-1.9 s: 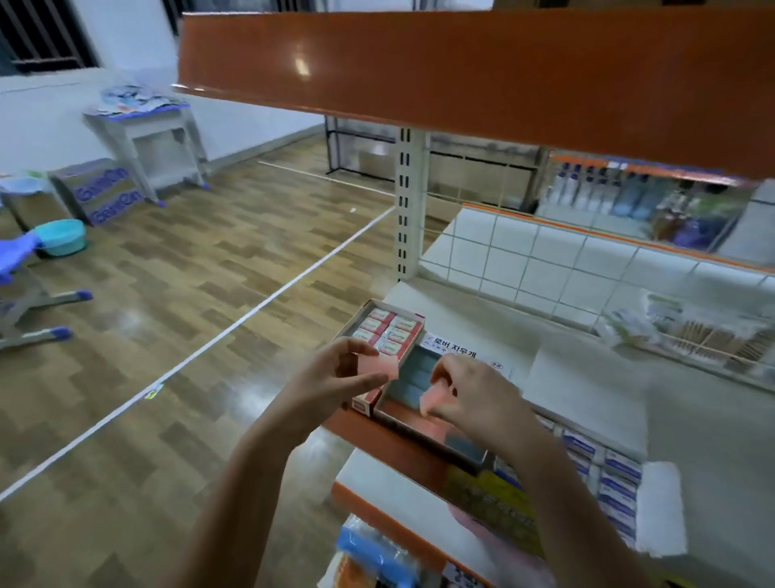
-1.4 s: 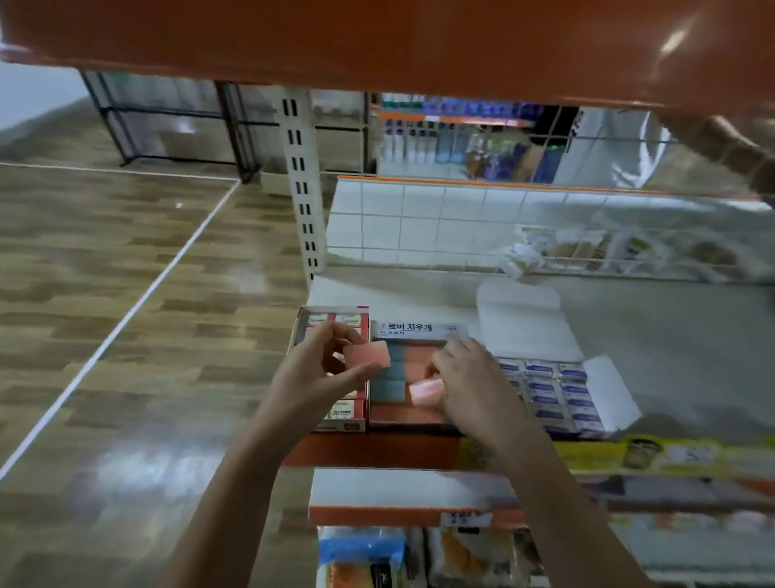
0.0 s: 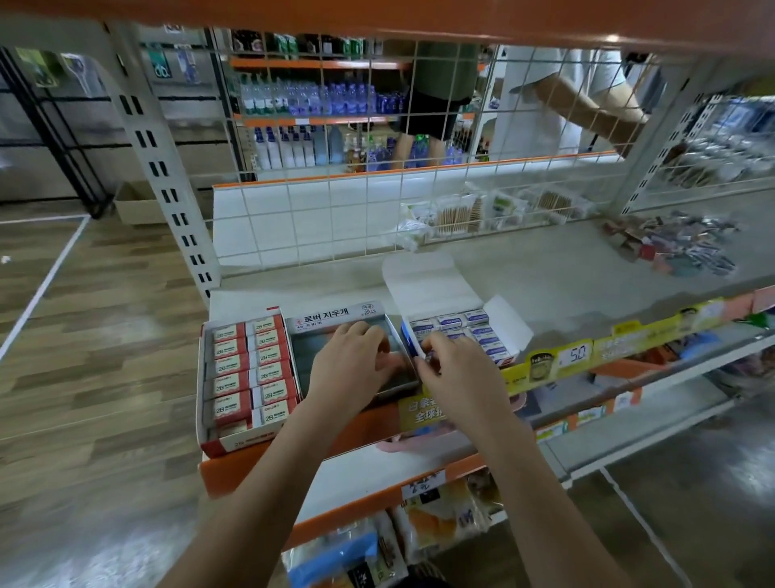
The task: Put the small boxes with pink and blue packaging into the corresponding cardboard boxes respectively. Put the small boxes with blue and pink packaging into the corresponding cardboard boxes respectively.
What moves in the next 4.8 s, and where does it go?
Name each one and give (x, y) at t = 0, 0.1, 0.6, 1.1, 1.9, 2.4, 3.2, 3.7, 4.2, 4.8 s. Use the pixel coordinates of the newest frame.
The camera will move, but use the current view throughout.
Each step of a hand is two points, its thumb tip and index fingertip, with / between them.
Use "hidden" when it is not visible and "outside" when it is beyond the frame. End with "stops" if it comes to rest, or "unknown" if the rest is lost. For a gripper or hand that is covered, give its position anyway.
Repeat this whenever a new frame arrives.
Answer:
blue and white boxed eraser: hidden hidden hidden hidden hidden hidden (628, 262) (519, 343) (416, 327) (421, 316)
blue and white boxed eraser: hidden hidden hidden hidden hidden hidden (641, 248) (530, 313) (439, 327) hidden
left hand: (403, 348)/(388, 335) (405, 349)/(388, 338) (431, 301)/(419, 298) (696, 308)/(672, 294) (704, 248)/(697, 232) (701, 243)/(694, 237) (631, 274)/(620, 270) (527, 352)/(502, 359) (408, 341)/(407, 336) (414, 313)/(402, 301)
right hand: (416, 349)/(421, 342) (418, 348)/(421, 340) (438, 337)/(447, 331) (697, 317)/(691, 302) (751, 257)/(745, 251) (734, 249)/(726, 246) (649, 246)/(633, 237) (536, 313)/(520, 301) (440, 323)/(424, 316) (433, 324)/(422, 318)

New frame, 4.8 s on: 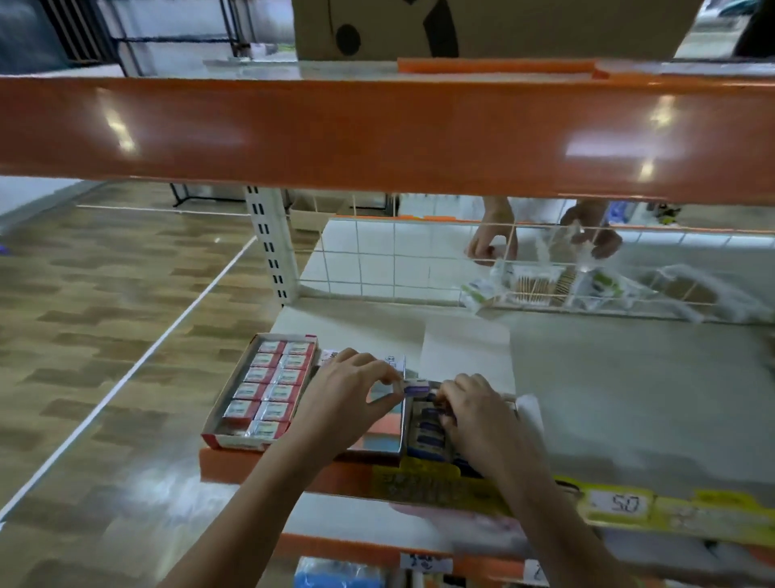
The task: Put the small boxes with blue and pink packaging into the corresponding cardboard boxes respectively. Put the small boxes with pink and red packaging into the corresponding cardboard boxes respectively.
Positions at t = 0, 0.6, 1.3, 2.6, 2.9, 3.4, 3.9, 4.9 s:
left hand: (406, 384)/(404, 368) (432, 393)/(440, 376) (463, 401)/(462, 387) (652, 435)/(631, 412) outside outside outside outside
right hand: (439, 400)/(433, 389) (489, 393)/(494, 376) (529, 420)/(533, 413) (650, 449)/(656, 419) outside outside outside outside

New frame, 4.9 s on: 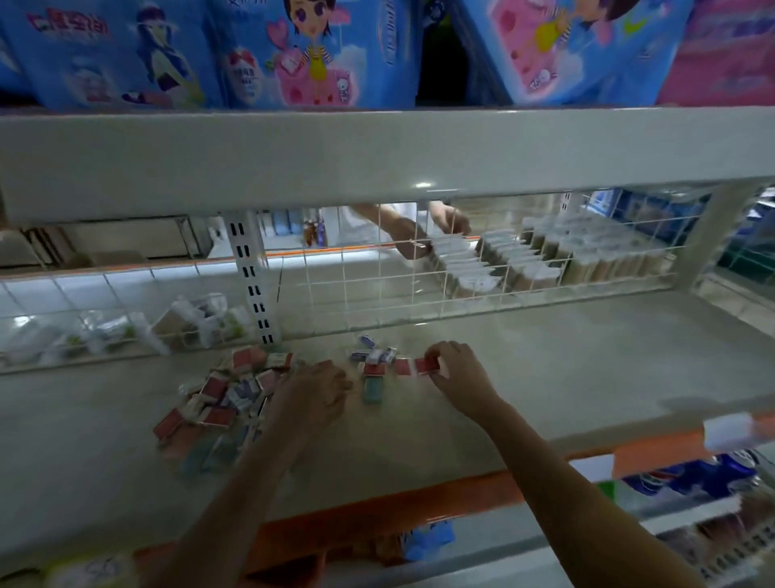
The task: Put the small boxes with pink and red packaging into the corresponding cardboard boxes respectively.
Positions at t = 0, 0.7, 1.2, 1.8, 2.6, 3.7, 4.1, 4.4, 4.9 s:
pink eraser: hidden (381, 386) (381, 410) (302, 441) outside outside outside outside outside
red and white boxed eraser: (426, 365) (423, 390) (418, 395) (358, 419) outside outside outside outside outside
left hand: (345, 399)/(341, 374) (364, 382)/(382, 390) (383, 421)/(380, 405) (307, 459)/(299, 429) outside outside outside outside outside
right hand: (432, 368)/(427, 354) (431, 381)/(425, 389) (425, 388)/(415, 386) (365, 443)/(350, 413) outside outside outside outside outside

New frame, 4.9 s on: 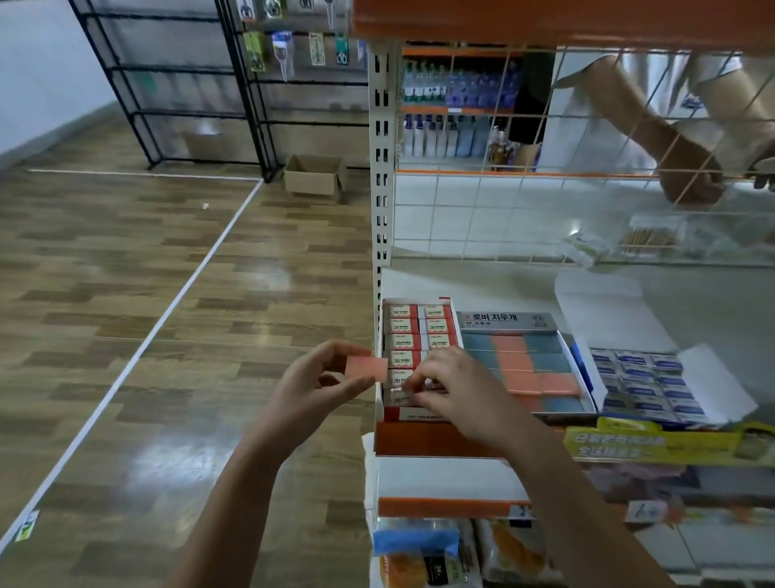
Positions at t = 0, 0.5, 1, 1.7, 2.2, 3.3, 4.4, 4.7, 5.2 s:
pink eraser: (367, 369) (365, 368) (372, 359) (359, 346) (363, 350) (370, 349) (366, 347) (366, 348) (378, 353)
left hand: (372, 379)/(369, 354) (370, 381)/(369, 354) (376, 372)/(377, 347) (360, 359)/(364, 333) (364, 364)/(368, 336) (371, 361)/(373, 336) (368, 358)/(371, 334) (368, 360)/(371, 336) (382, 364)/(385, 341)
right hand: (404, 387)/(397, 381) (415, 387)/(405, 381) (418, 397)/(415, 378) (407, 381)/(397, 371) (409, 384)/(394, 379) (405, 385)/(395, 375) (392, 394)/(392, 370) (395, 390)/(391, 376) (395, 383)/(389, 379)

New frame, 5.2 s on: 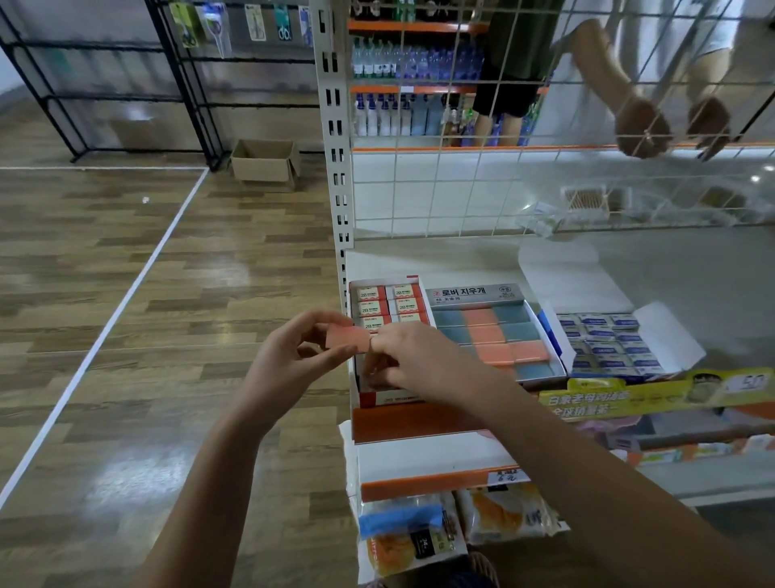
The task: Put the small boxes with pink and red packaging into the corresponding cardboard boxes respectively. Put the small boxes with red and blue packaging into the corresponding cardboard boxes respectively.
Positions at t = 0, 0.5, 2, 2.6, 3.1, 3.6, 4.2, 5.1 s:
pink eraser: (348, 338) (485, 330) hidden hidden hidden hidden hidden hidden
left hand: (353, 350)/(354, 325) (500, 346)/(505, 318) (554, 343)/(549, 331) outside outside outside outside outside
right hand: (368, 369)/(361, 365) (556, 315)/(557, 309) (570, 331)/(565, 340) outside outside outside outside outside

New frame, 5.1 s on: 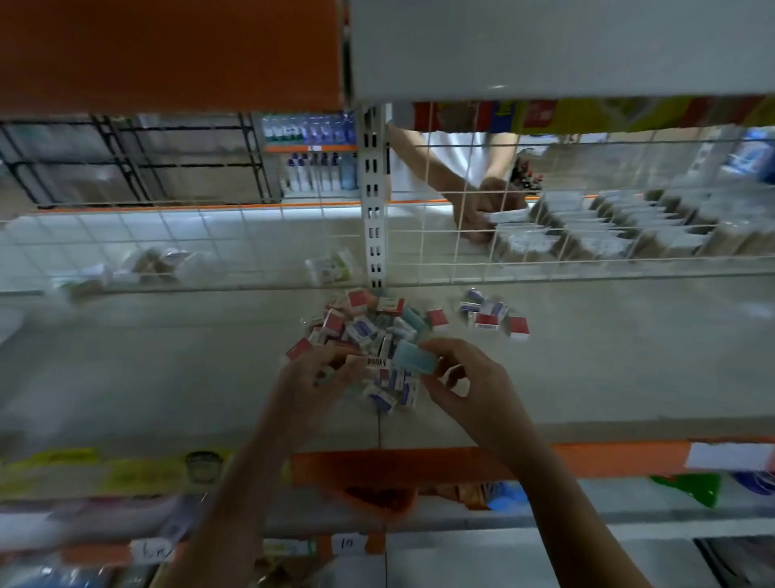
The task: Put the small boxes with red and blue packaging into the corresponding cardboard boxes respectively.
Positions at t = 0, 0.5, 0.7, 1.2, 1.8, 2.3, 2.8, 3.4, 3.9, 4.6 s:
red and white boxed eraser: (369, 363) (239, 407) (109, 450) outside outside outside outside outside outside outside
teal blue eraser: (415, 359) (281, 389) (162, 421) outside outside outside outside outside outside hidden
left hand: (362, 358)/(367, 358) (228, 404)/(236, 399) (117, 474)/(104, 439) outside outside outside outside outside outside outside
right hand: (420, 379)/(419, 345) (298, 407)/(281, 373) (190, 431)/(159, 408) outside outside outside outside outside outside outside

